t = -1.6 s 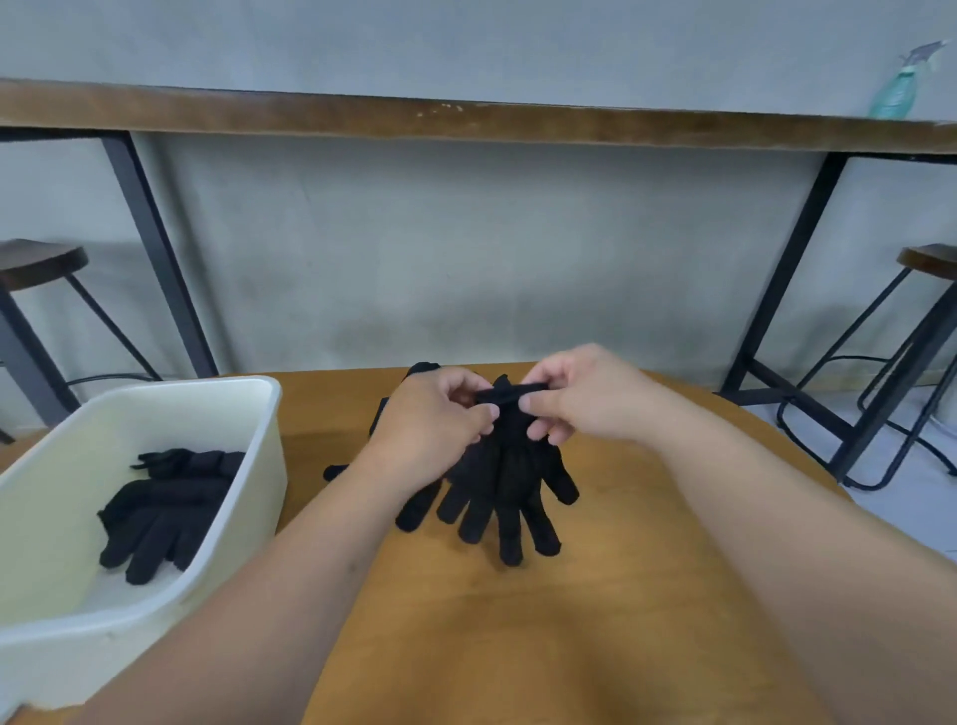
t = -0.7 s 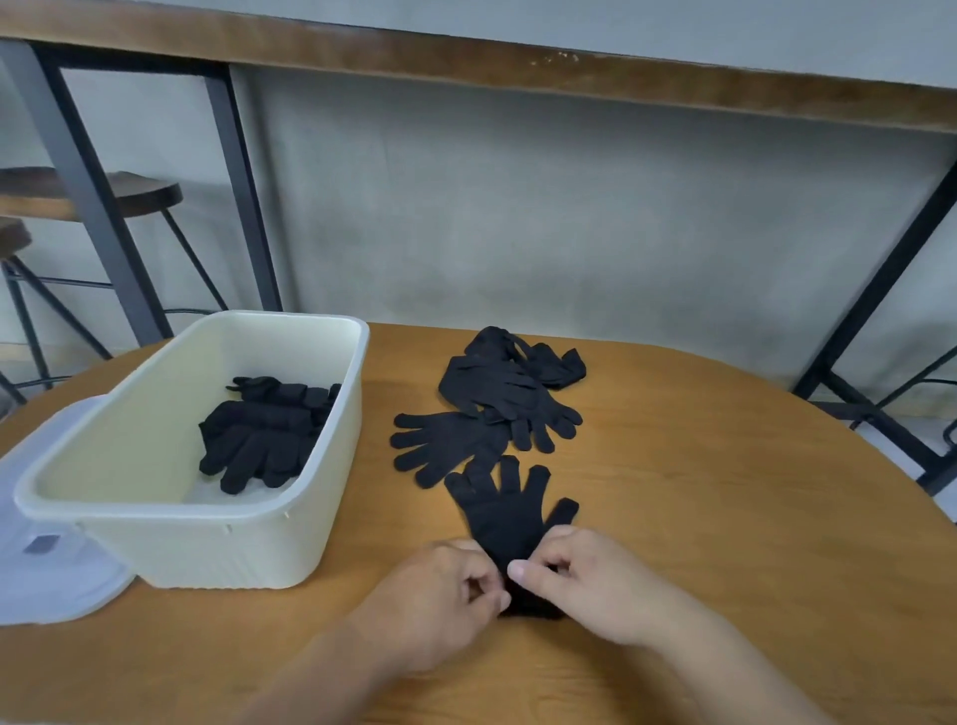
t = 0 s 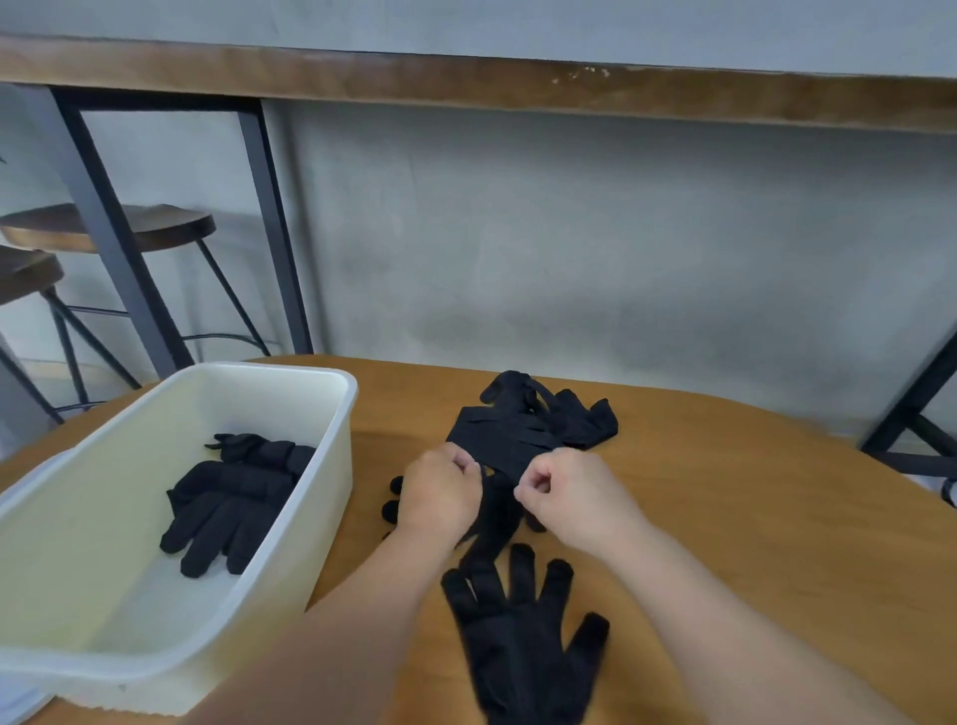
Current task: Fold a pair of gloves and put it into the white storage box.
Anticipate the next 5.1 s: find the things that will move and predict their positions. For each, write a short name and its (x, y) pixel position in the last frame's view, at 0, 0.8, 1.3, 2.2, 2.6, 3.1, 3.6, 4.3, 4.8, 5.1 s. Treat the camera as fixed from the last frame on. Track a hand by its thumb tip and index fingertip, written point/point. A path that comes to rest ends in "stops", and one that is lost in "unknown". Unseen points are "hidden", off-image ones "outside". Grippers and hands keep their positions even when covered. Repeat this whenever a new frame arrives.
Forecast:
black knit glove: (501, 437) (515, 423) (539, 473) (587, 521) (587, 508) (605, 514) (584, 509) (555, 522) (542, 554) (555, 465)
left hand: (468, 459)/(475, 470) (497, 414)/(492, 402) (511, 448)/(520, 417) (524, 524)/(525, 513) (516, 488)/(516, 479) (484, 453)/(498, 461) (482, 454)/(483, 481) (563, 466)/(556, 476) (536, 459)/(541, 470) (534, 441)/(542, 443)
right hand: (520, 482)/(524, 503) (529, 375)/(526, 367) (549, 406)/(538, 403) (578, 464)/(573, 448) (586, 434)/(585, 426) (612, 421)/(585, 431) (578, 428)/(562, 434) (614, 432)/(589, 424) (575, 462)/(576, 457) (586, 440)/(582, 438)

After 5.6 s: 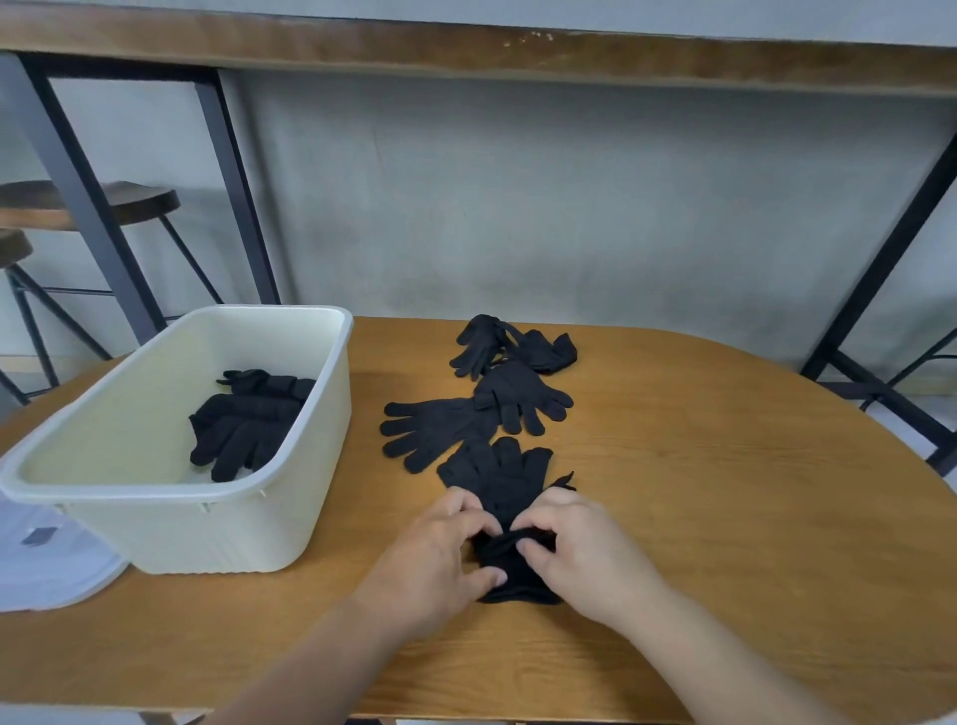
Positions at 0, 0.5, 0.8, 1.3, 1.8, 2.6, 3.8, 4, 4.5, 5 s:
black knit glove: (505, 501) (504, 512) (504, 518) (503, 523) (506, 522) (529, 522) (510, 529) (507, 521) (503, 520) (497, 520)
left hand: (511, 568)/(506, 529) (507, 585)/(503, 560) (504, 587)/(493, 583) (490, 591)/(495, 589) (501, 572)/(514, 552) (519, 509)/(519, 461) (537, 619)/(524, 547) (530, 609)/(530, 568) (525, 595)/(527, 577) (521, 600)/(518, 603)
right hand: (516, 532)/(501, 516) (526, 567)/(515, 563) (523, 576)/(514, 579) (521, 598)/(507, 576) (512, 615)/(501, 582) (511, 577)/(502, 586) (551, 482)/(549, 489) (550, 474)/(542, 484) (523, 444)/(530, 466) (516, 450)/(517, 462)

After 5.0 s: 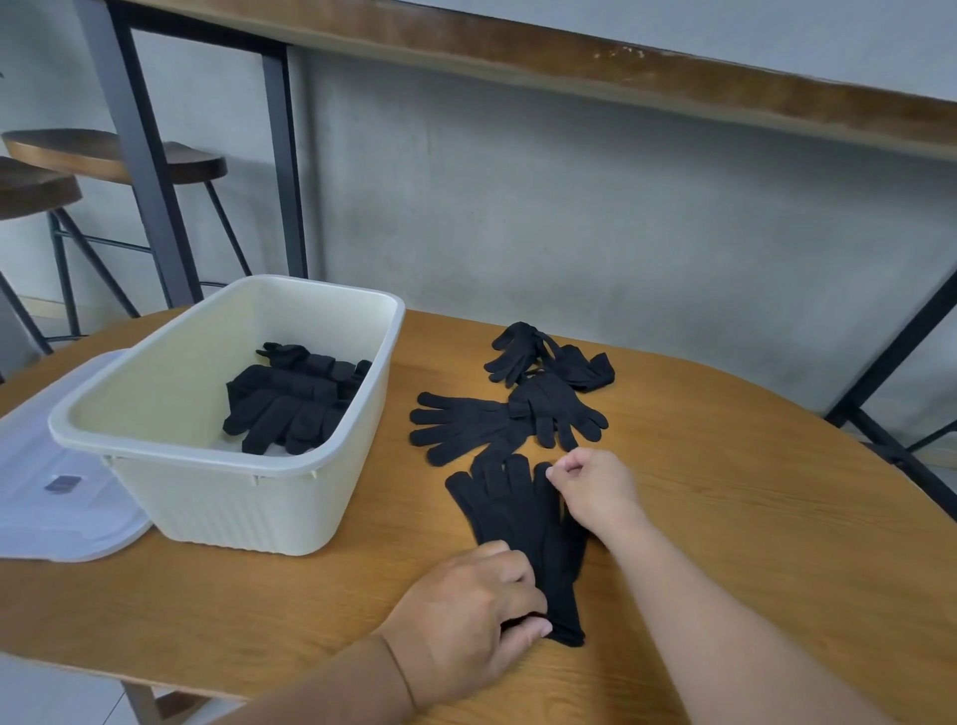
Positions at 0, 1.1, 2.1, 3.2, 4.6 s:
black knit glove: (531, 535) (524, 533) (531, 553) (523, 531) (514, 516)
left hand: (560, 624)/(552, 626) (556, 615)/(553, 609) (553, 616)/(551, 602) (558, 615)/(558, 598) (551, 607)/(553, 587)
right hand: (551, 465)/(551, 477) (497, 455)/(491, 459) (465, 497)/(468, 502) (487, 451)/(484, 451) (531, 528)/(529, 536)

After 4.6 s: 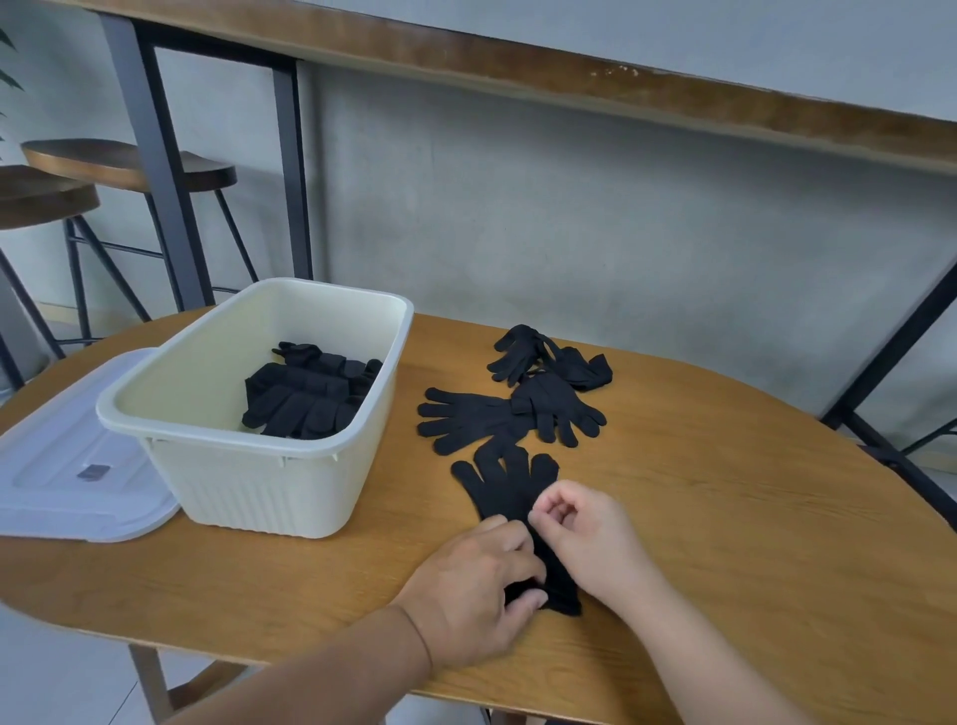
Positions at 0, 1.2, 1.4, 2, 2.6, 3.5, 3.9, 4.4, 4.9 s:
black knit glove: hidden (532, 555) (531, 554) (527, 549) (520, 551) (517, 544) (511, 532) (507, 531) (512, 431)
black knit glove: (519, 505) (533, 545) (531, 545) (526, 538) (520, 546) (517, 539) (510, 527) (507, 527) (513, 427)
left hand: (554, 589)/(556, 572) (530, 566)/(532, 568) (529, 551)/(526, 555) (533, 556)/(527, 557) (507, 546)/(510, 541) (513, 550)/(515, 522) (497, 497)/(495, 487) (507, 535)/(516, 499) (489, 420)/(483, 410)
right hand: (535, 518)/(533, 525) (557, 579)/(544, 587) (553, 558)/(563, 586) (549, 556)/(526, 554) (540, 545)/(525, 531) (524, 553)/(512, 520) (516, 497)/(520, 494) (504, 540)/(496, 502) (513, 443)/(480, 432)

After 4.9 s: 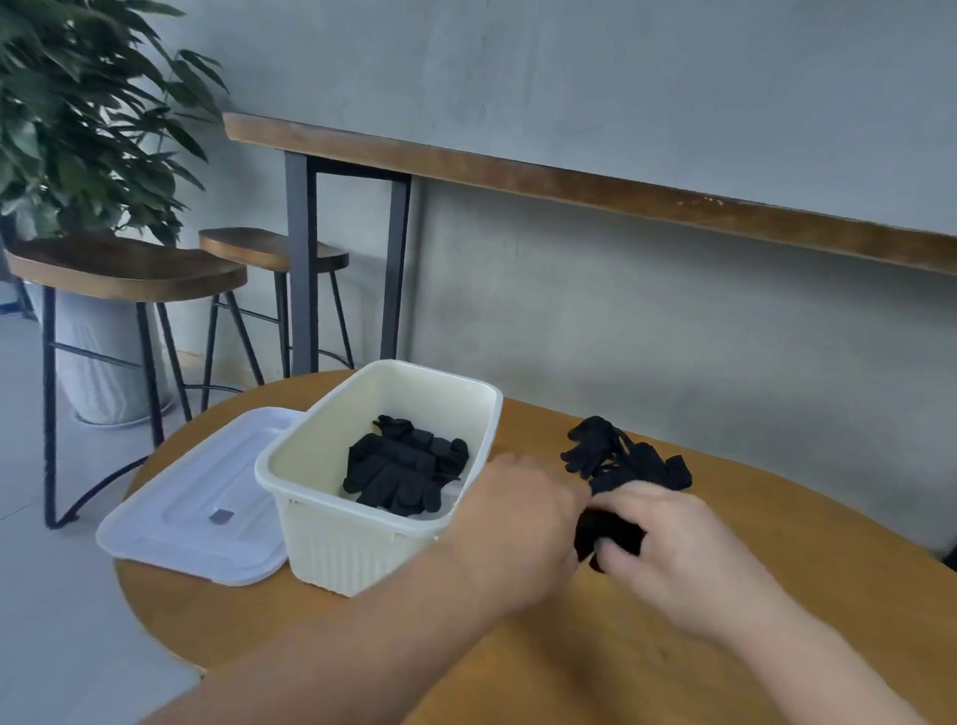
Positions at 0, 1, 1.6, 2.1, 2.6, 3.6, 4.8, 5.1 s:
black knit glove: (601, 534) (388, 510) (384, 487) stops
black knit glove: (601, 529) (385, 495) (387, 484) stops
black knit glove: (545, 511) (545, 511) (545, 511) (545, 511) (530, 504) (609, 526) (565, 616) (549, 658)
left hand: (580, 520)/(574, 510) (364, 484)/(361, 480) (372, 444)/(361, 447) (597, 413)/(585, 422) (605, 534)/(587, 510) (649, 485)/(658, 483) (589, 636)/(585, 624) (585, 522)/(594, 535)
right hand: (601, 546)/(569, 530) (396, 492)/(407, 484) (409, 408)/(418, 428) (610, 397)/(606, 422) (621, 522)/(603, 517) (653, 480)/(656, 486) (600, 651)/(594, 649) (646, 535)/(637, 548)

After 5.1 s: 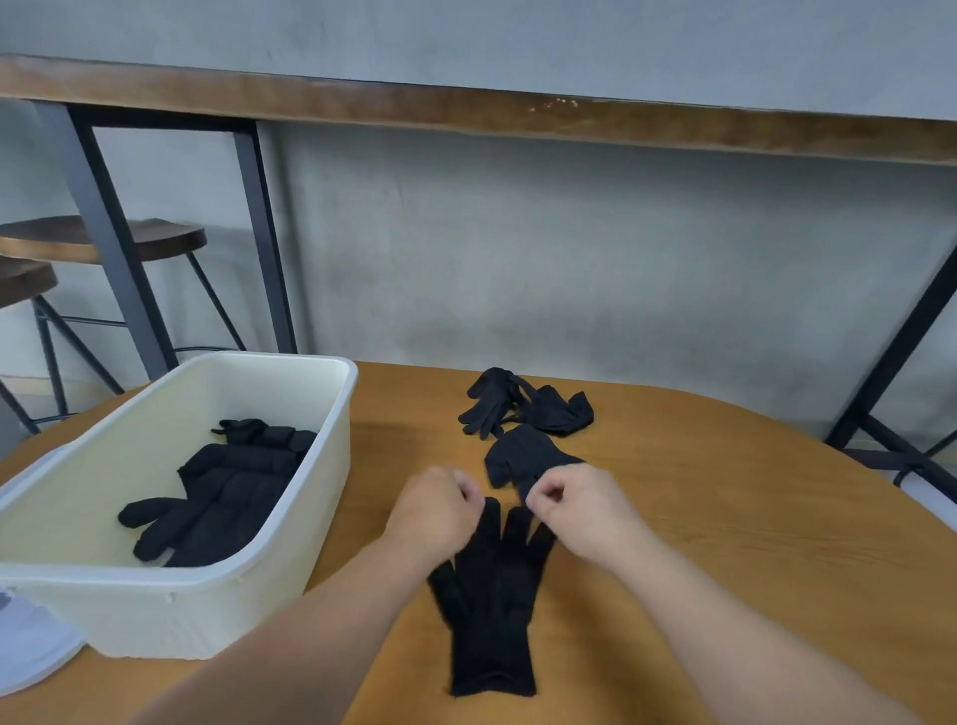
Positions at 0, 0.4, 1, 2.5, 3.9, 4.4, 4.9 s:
black knit glove: (492, 601) (492, 601) (492, 601) (492, 601) (492, 601) (492, 601) (487, 635)
black knit glove: (528, 456) (528, 468) (555, 435) (483, 583) (486, 588) (487, 584) (494, 586)
left hand: (471, 494)/(483, 505) (491, 448)/(490, 457) (517, 418)/(519, 433) (452, 642)/(466, 640) (425, 556)/(407, 522) (434, 550)/(425, 558) (471, 590)/(465, 586)
right hand: (536, 493)/(528, 510) (539, 424)/(541, 435) (573, 421)/(566, 413) (490, 648)/(474, 604) (479, 674)/(457, 651) (482, 671)/(465, 660) (508, 671)/(474, 643)

